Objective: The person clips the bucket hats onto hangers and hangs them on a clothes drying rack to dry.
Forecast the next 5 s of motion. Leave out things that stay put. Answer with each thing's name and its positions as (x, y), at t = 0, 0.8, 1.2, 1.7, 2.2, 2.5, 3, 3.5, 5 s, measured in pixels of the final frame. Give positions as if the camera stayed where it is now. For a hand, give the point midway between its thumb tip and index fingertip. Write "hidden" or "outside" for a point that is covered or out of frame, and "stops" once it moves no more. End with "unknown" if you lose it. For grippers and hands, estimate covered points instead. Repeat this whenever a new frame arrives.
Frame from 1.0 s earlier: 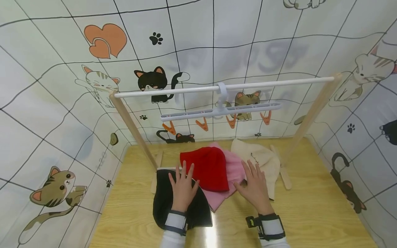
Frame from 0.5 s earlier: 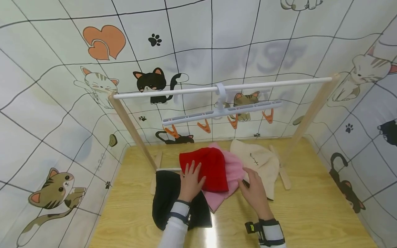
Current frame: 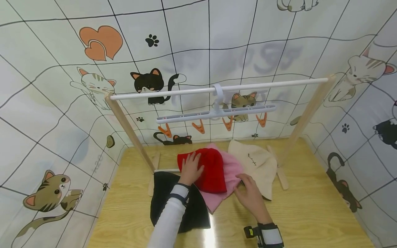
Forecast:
red bucket hat: (207, 169) (207, 170) (207, 170) (206, 169) (204, 169) (204, 168) (201, 167) (197, 163) (178, 153)
left hand: (204, 160) (207, 148) (207, 151) (207, 152) (204, 152) (202, 150) (201, 149) (197, 148) (177, 140)
right hand: (238, 183) (236, 184) (236, 184) (235, 186) (234, 187) (233, 188) (232, 190) (230, 190) (201, 159)

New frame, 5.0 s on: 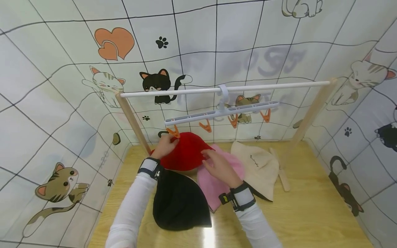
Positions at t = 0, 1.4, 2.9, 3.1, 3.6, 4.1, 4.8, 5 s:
red bucket hat: (183, 152) (176, 159) (176, 161) (175, 162) (175, 161) (173, 161) (172, 157) (170, 156)
left hand: (181, 139) (179, 144) (178, 146) (178, 146) (179, 145) (175, 142) (169, 141) (166, 141)
right hand: (204, 158) (175, 125) (175, 128) (175, 128) (176, 127) (176, 127) (184, 136) (187, 141)

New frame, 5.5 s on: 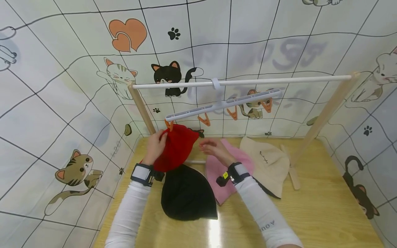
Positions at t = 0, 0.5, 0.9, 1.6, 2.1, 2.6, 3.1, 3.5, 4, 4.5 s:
red bucket hat: (175, 147) (171, 149) (171, 151) (170, 153) (171, 155) stops
white hanger with orange clips: (220, 105) (211, 106) (203, 106) (200, 104) stops
left hand: (170, 134) (164, 135) (162, 139) (163, 142) (162, 141) (166, 142) (186, 161) (196, 175) (194, 189) (181, 195)
right hand: (204, 145) (210, 155) (215, 158) (217, 163) (219, 166) (222, 171) (222, 173) (224, 173) (227, 173) (230, 173)

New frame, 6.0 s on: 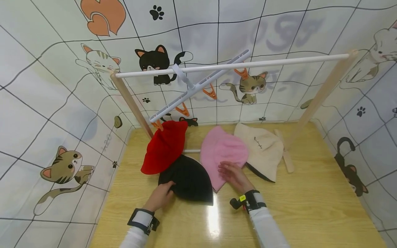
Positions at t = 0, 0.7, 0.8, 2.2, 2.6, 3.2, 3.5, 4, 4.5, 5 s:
black bucket hat: (187, 179) (190, 174) (190, 173) (192, 165) (191, 163) (188, 157) (187, 154) stops
left hand: (176, 189) (178, 176) (179, 175) (185, 159) (185, 155) (184, 146) (185, 142) (185, 137) stops
right hand: (226, 165) (229, 163) (229, 162) (232, 152) (231, 152) (228, 154) (227, 153) (221, 142) (204, 118) (188, 102)

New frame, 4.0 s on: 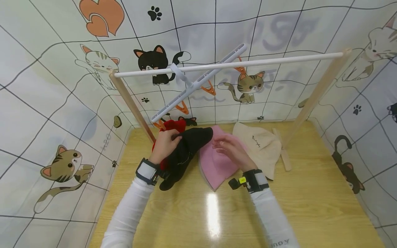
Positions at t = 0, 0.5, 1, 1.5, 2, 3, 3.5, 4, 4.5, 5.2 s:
black bucket hat: (184, 152) (184, 151) (183, 151) (183, 150) (184, 147) (186, 144) (188, 142) (189, 140) (187, 136) (191, 132)
left hand: (184, 136) (184, 135) (183, 135) (185, 135) (183, 132) (183, 127) (183, 124) stops
right hand: (219, 141) (202, 117) (186, 102) (183, 104) (183, 106) (181, 107) (181, 107) (183, 107) (198, 117) (210, 155)

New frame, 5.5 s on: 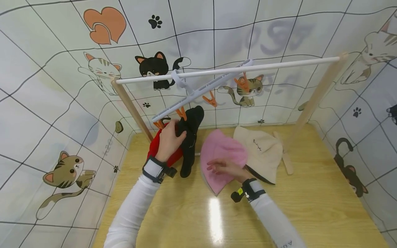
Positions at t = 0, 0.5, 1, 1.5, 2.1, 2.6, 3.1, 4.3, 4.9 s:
pink bucket hat: (221, 158) (221, 158) (221, 158) (221, 158) (222, 156) (223, 154) (223, 152) (213, 150) (218, 144)
left hand: (185, 126) (187, 123) (203, 130) (222, 145) (233, 160) (238, 166) (241, 166) (226, 156) (225, 143)
right hand: (213, 167) (219, 173) (230, 174) (244, 175) (257, 176) (270, 178) (277, 177) (267, 180) (263, 180)

